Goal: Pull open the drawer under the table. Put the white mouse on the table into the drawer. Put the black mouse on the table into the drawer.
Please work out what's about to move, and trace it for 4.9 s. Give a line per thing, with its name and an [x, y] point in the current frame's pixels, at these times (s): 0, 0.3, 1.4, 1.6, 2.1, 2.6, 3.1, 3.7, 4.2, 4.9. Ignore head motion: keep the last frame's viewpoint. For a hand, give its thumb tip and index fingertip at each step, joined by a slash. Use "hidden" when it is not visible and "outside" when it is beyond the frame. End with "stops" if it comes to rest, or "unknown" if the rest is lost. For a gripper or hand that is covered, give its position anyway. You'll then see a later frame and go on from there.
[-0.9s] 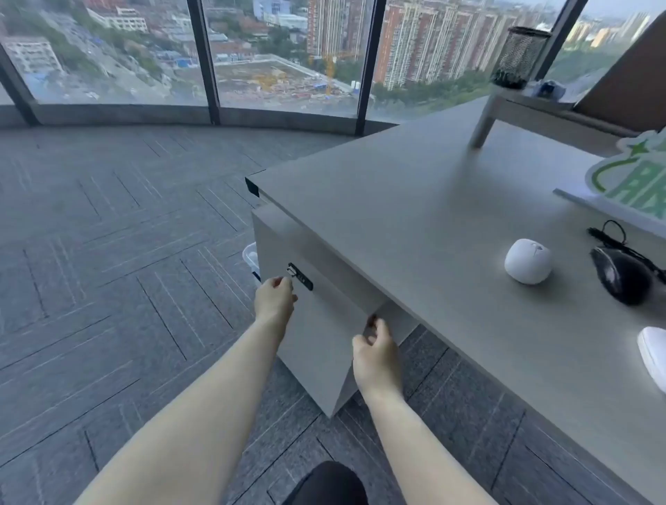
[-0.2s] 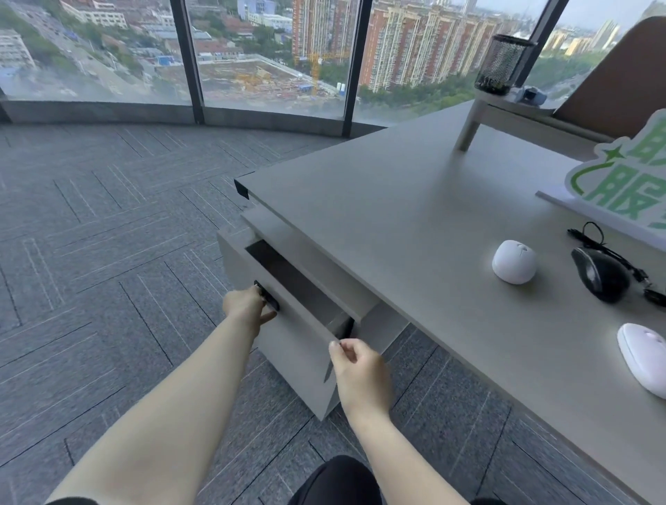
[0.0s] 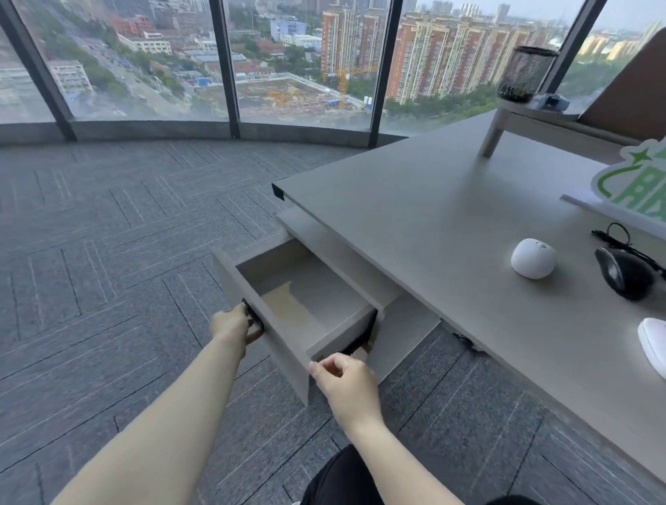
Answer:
gray wooden drawer: [293, 307] [260, 344] [254, 338] stops
rounded white mouse: [533, 258] [533, 258] [541, 258] [533, 254] [354, 235] [253, 310] [255, 314] stops
flat white mouse: [655, 345] [658, 343] outside [659, 334] [446, 281] [289, 310] [297, 318] [306, 327] stops
black wired mouse: [624, 272] [624, 272] [624, 272] [624, 272] [624, 272] [624, 272] [624, 272] [624, 272] [641, 266] [486, 126]
left hand: [248, 310]/[252, 308] [172, 349]/[181, 347] [555, 275]/[532, 240] [557, 274]/[545, 242] [372, 251]/[351, 219] [260, 314]/[243, 295] [263, 288]/[257, 276] [614, 277]/[592, 249] [653, 283]/[626, 255] [482, 155]/[462, 96]
right hand: [311, 360]/[315, 379] [220, 434]/[239, 448] [639, 332]/[664, 300] [644, 339]/[649, 310] [429, 291]/[434, 244] [285, 316]/[289, 294] [301, 296]/[296, 282] outside outside [603, 181]/[652, 123]

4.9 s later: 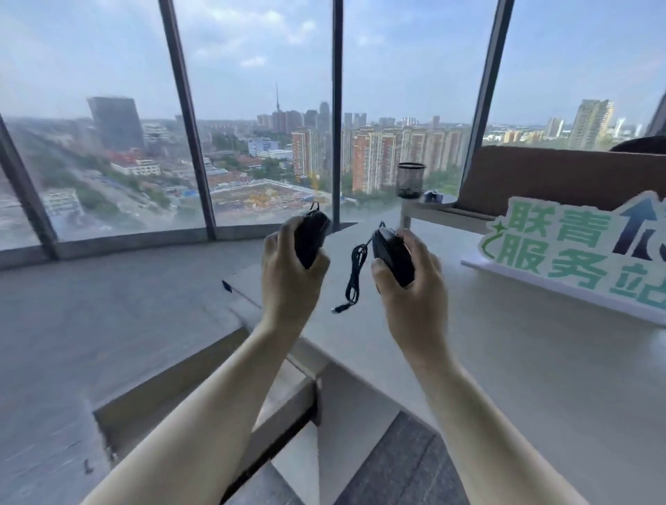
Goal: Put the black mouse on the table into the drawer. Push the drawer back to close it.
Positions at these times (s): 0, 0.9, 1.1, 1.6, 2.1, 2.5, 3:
gray wooden drawer: [198, 416] [198, 416] [198, 416] [198, 416] [192, 433] [219, 404] [260, 368]
black wired mouse: [310, 237] [145, 432] [160, 434] [151, 457] stops
black and gray wired mouse: [393, 256] [200, 434] [199, 444] stops
left hand: [321, 251]/[303, 219] [165, 440]/[153, 428] [173, 444]/[157, 435] [91, 425]/[97, 411] [83, 496]/[102, 471] [159, 446]/[170, 421] [242, 385]/[246, 371]
right hand: [378, 261]/[396, 227] [197, 446]/[203, 414] [187, 455]/[204, 424] [163, 459]/[170, 471] outside [183, 490]/[213, 474] [275, 410]/[318, 387]

